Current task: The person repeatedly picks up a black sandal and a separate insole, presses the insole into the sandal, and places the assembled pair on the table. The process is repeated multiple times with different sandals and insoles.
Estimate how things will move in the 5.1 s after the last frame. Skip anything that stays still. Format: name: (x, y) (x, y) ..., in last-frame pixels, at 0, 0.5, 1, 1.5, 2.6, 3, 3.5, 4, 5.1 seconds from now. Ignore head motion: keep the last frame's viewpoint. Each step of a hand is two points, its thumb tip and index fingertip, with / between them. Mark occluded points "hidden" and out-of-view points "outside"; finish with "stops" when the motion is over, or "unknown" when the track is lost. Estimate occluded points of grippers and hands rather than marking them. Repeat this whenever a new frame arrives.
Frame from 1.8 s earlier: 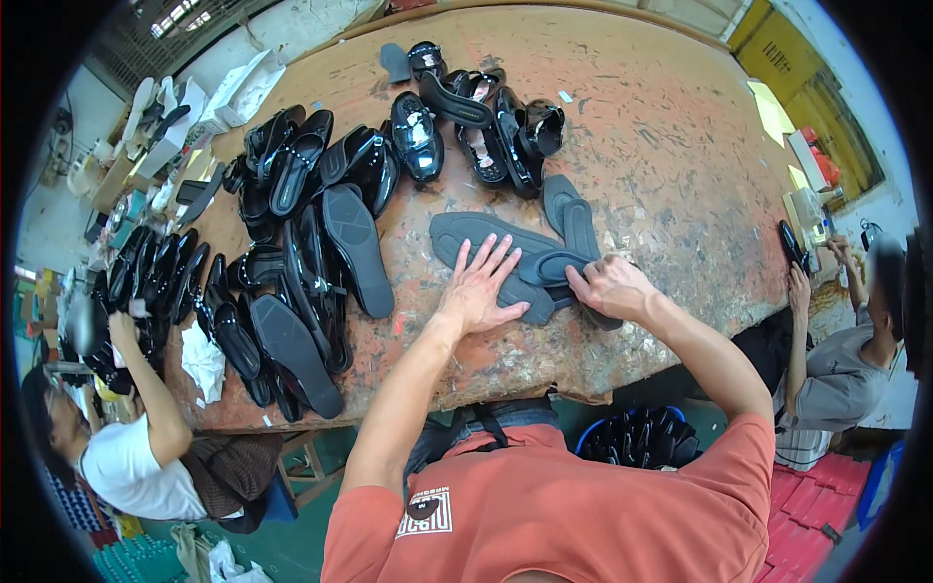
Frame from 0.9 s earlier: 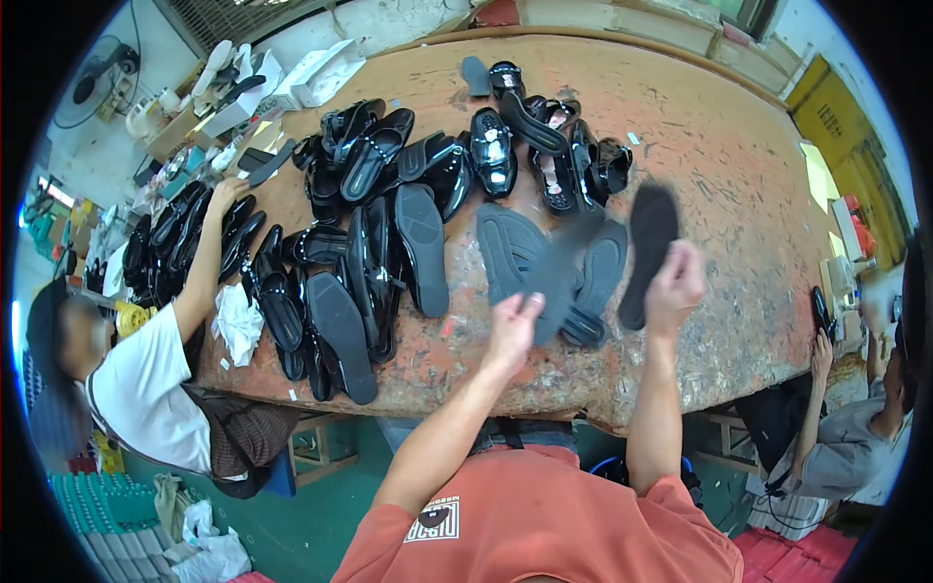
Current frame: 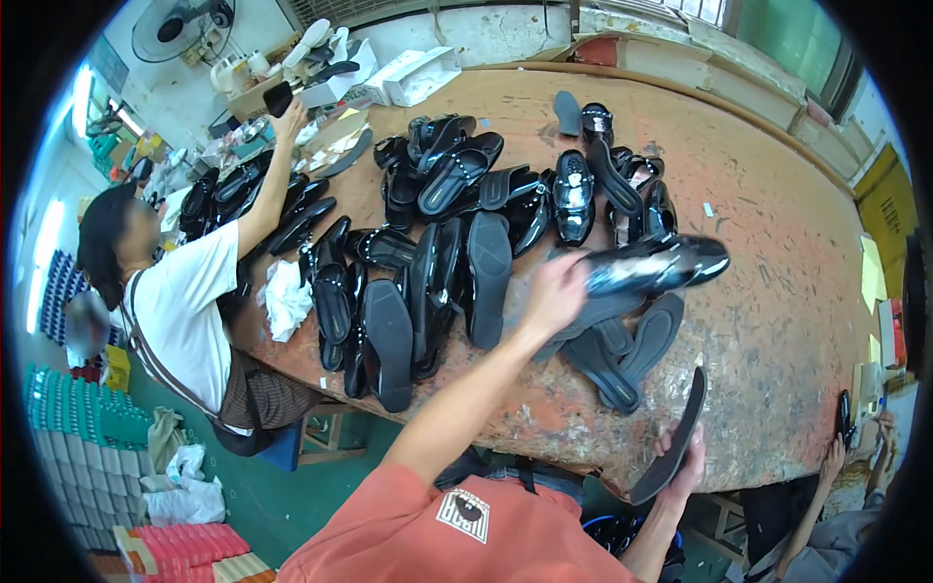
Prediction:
black patent sandal with studded strap: (653, 267) (505, 417) (510, 421) (511, 421) (511, 421) (527, 416) (527, 411) (532, 416) (568, 412)
dark grey insole: (675, 437) (616, 369) (552, 428) (517, 416) (523, 420) (528, 415) (509, 416) hidden hidden
left hand: (582, 265)/(587, 264) (450, 407)/(450, 401) (457, 424)/(451, 406) (458, 426)/(456, 406) (487, 449)/(523, 417) (488, 449)/(513, 430) (480, 443)/(514, 435) (515, 459)/(550, 421) (539, 394)/(551, 369)
right hand: (675, 440)/(684, 423) (611, 342)/(626, 331) (559, 440)/(553, 424) (518, 428)/(511, 415) (543, 425)/(552, 393) (541, 430)/(542, 413) (525, 432)/(526, 422) (555, 441)/(571, 375) (592, 432)/(582, 408)

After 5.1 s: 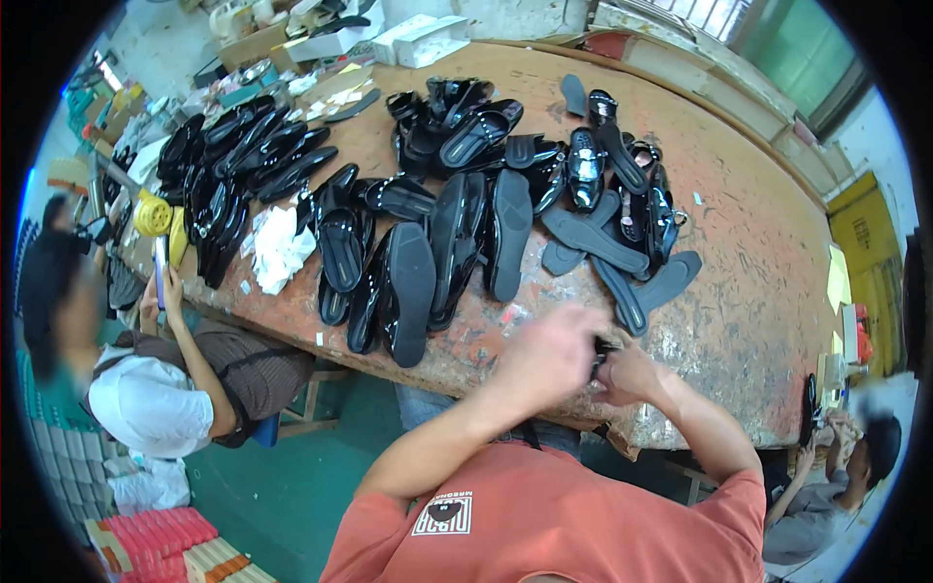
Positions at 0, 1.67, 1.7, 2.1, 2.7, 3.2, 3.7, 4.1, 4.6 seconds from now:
black patent sandal with studded strap: (601, 354) (354, 239) stops
black patent sandal with studded strap: (547, 179) (529, 354) (522, 353) (532, 357) (549, 369) (534, 369) (536, 370) (534, 368) (549, 367)
dark grey insole: (595, 240) (606, 337) (602, 339) (609, 344) (577, 369) (532, 367) (530, 369) (532, 367) (552, 365)
left hand: (572, 338)/(587, 313) (498, 348)/(502, 319) (489, 348)/(493, 321) (500, 343)/(499, 335) (532, 348)/(526, 336) (475, 377)/(476, 358) (486, 376)/(476, 362) (493, 371)/(478, 358) (509, 409)/(538, 374)
right hand: (597, 388)/(588, 365) (611, 352)/(627, 338) (608, 357)/(625, 341) (617, 362)/(632, 343) (591, 381)/(587, 360) (547, 380)/(542, 365) (536, 381)/(529, 367) (554, 386)/(560, 350) (566, 389)/(570, 370)

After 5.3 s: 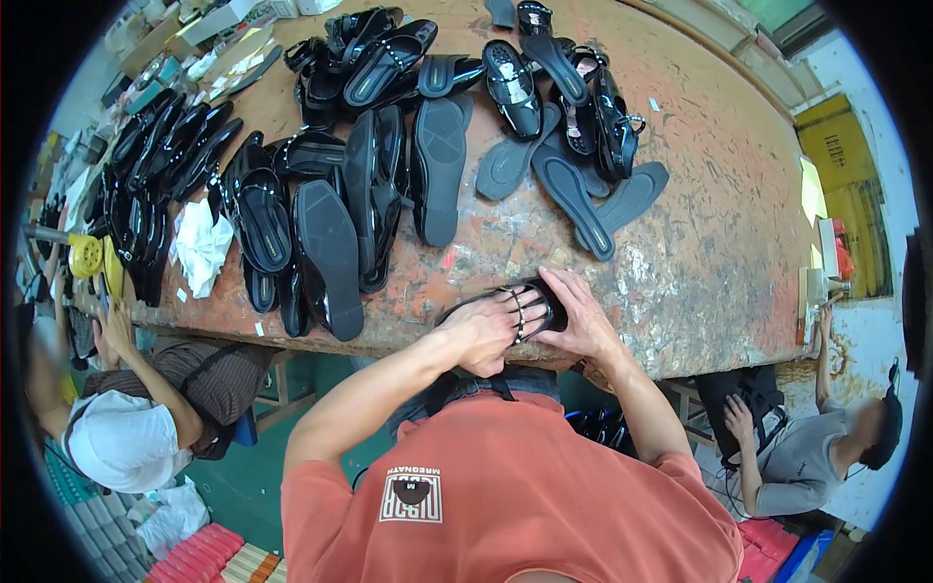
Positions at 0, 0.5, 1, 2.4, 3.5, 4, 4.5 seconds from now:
black patent sandal with studded strap: (513, 310) (512, 309) (590, 285) (289, 189) stops
black patent sandal with studded strap: (512, 87) (512, 87) (512, 87) (512, 87) (537, 39) (485, 312) (505, 322)
dark grey insole: (630, 197) (630, 197) (630, 197) (585, 250) (603, 273) (568, 284) (507, 320)
dark grey insole: (573, 203) (573, 203) (573, 203) (480, 256) (525, 158) stops
left hand: (494, 361)/(537, 318) (494, 349)/(520, 308) (574, 293)/(598, 256) (476, 232)/(484, 236) (532, 69)/(506, 22) (471, 322)/(464, 303) (432, 326)/(430, 311)
right hand: (537, 340)/(543, 270) (534, 339)/(542, 271) (568, 346)/(576, 324) (538, 302)/(522, 269) (591, 295)/(618, 277) (578, 311)/(585, 286) (527, 330)/(518, 315)

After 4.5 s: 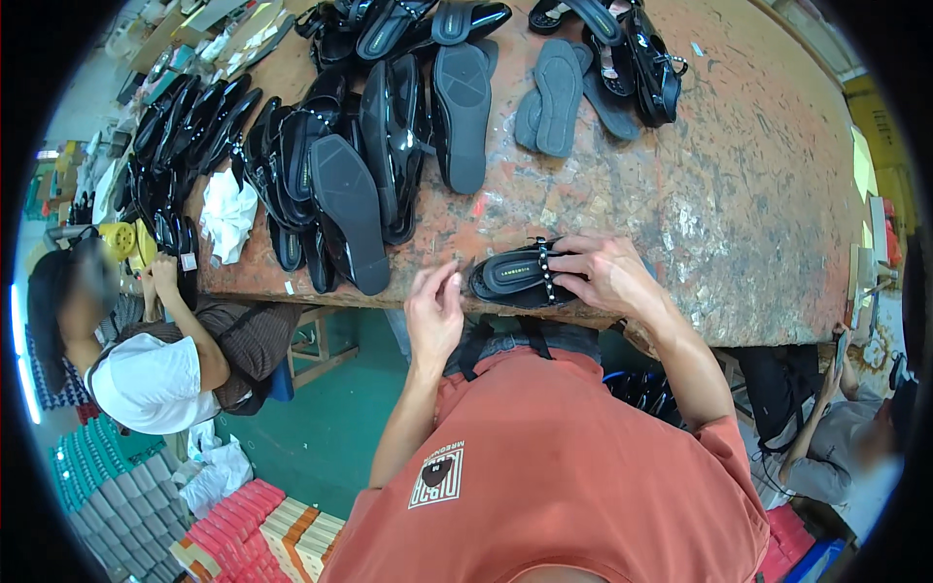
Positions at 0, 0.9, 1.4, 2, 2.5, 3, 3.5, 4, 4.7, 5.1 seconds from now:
black patent sandal with studded strap: (539, 274) (545, 276) (543, 275) (555, 272) (559, 264) (555, 266) (571, 263) (568, 261) (566, 258) (561, 254)
dark grey insole: (539, 271) (537, 272) (534, 273) (584, 264) (561, 266) hidden hidden hidden hidden hidden
left hand: (463, 278)/(461, 261) (481, 295)/(468, 273) (488, 281)/(470, 273) (526, 319)/(558, 271) (532, 318)/(545, 286) (514, 314)/(550, 282) (577, 309)/(602, 251) (576, 294)/(598, 244) (593, 288)/(599, 243) (588, 284)/(598, 240)
right hand: (563, 283)/(553, 267) (552, 283)/(542, 272) (557, 286)/(551, 257) (605, 274)/(625, 229) (578, 285)/(569, 252) (581, 301)/(583, 247) (596, 279)/(609, 201) (600, 274)/(610, 204) (603, 273)/(614, 210) (602, 270)/(605, 207)

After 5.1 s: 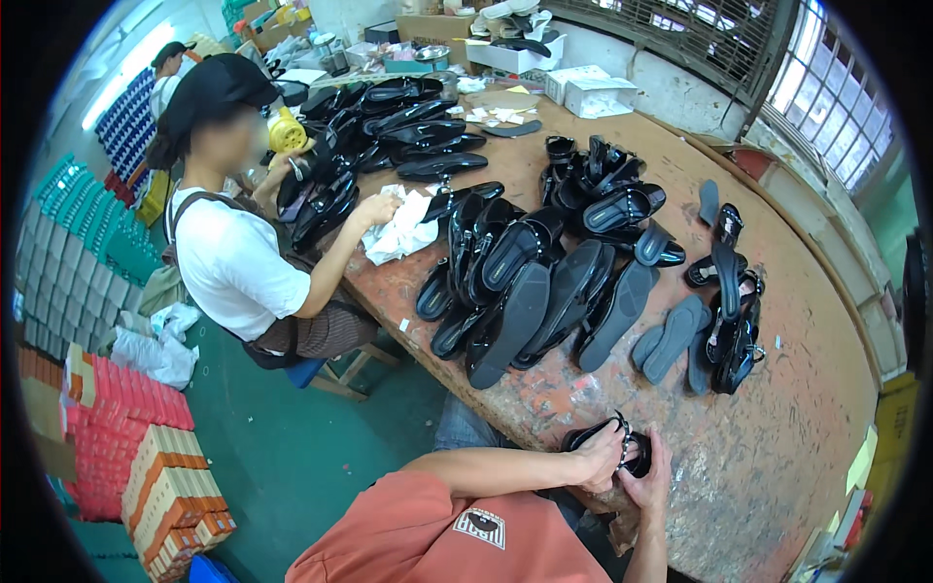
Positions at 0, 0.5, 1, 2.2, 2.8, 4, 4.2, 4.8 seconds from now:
black patent sandal with studded strap: (612, 445) (636, 432) (672, 477) (507, 217) stops
black patent sandal with studded strap: (738, 347) (738, 347) (738, 347) (738, 347) (738, 347) (571, 439) stops
black patent sandal with grey sole: (615, 315) (615, 315) (615, 315) (615, 315) (585, 276) (556, 231) stops
dark grey insole: (672, 340) (672, 340) (672, 340) (703, 363) (661, 449) (623, 457) (604, 447) (574, 433)
left hand: (605, 476)/(632, 450) (615, 431)/(641, 394) (667, 475)/(714, 474) (581, 327)/(582, 281) (543, 271)/(567, 272) (545, 406)/(553, 397) (536, 402)/(539, 385) (518, 423)/(518, 405)
right hand: (621, 471)/(653, 430) (622, 480)/(634, 466) (630, 505)/(638, 475) (692, 387)/(700, 371) (642, 464)/(681, 449) (625, 481)/(633, 461) (607, 464)/(607, 447) (578, 444)/(574, 431)

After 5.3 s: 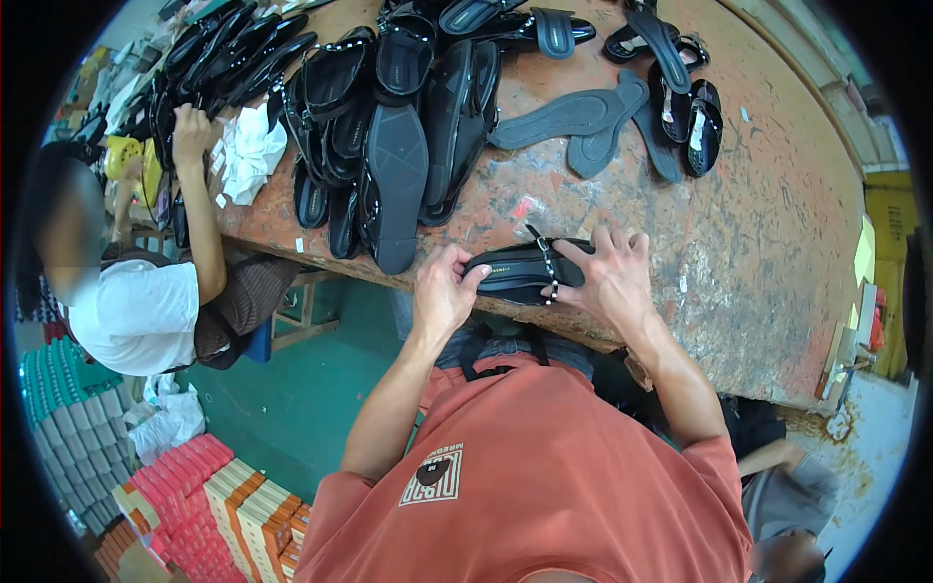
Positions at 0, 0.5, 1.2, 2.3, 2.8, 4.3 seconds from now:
black patent sandal with studded strap: (539, 271) (555, 271) (549, 268) (595, 233) (473, 174) hidden
black patent sandal with studded strap: (671, 106) (671, 106) (671, 106) (671, 106) (671, 106) (548, 281)
dark grey insole: (536, 268) (574, 267) hidden hidden hidden hidden
dark grey insole: (659, 146) (659, 146) (659, 146) (659, 146) (659, 146) (628, 282)
left hand: (484, 269)/(468, 263) (502, 318)/(540, 278) (496, 326)/(542, 286) (575, 258)/(594, 186) (398, 169)/(392, 138) (497, 263)/(488, 240)
right hand: (547, 288)/(556, 245) (584, 281)/(600, 248) (576, 300)/(576, 247) (596, 295)/(608, 279) (642, 225)/(636, 187) (640, 305)/(645, 283)

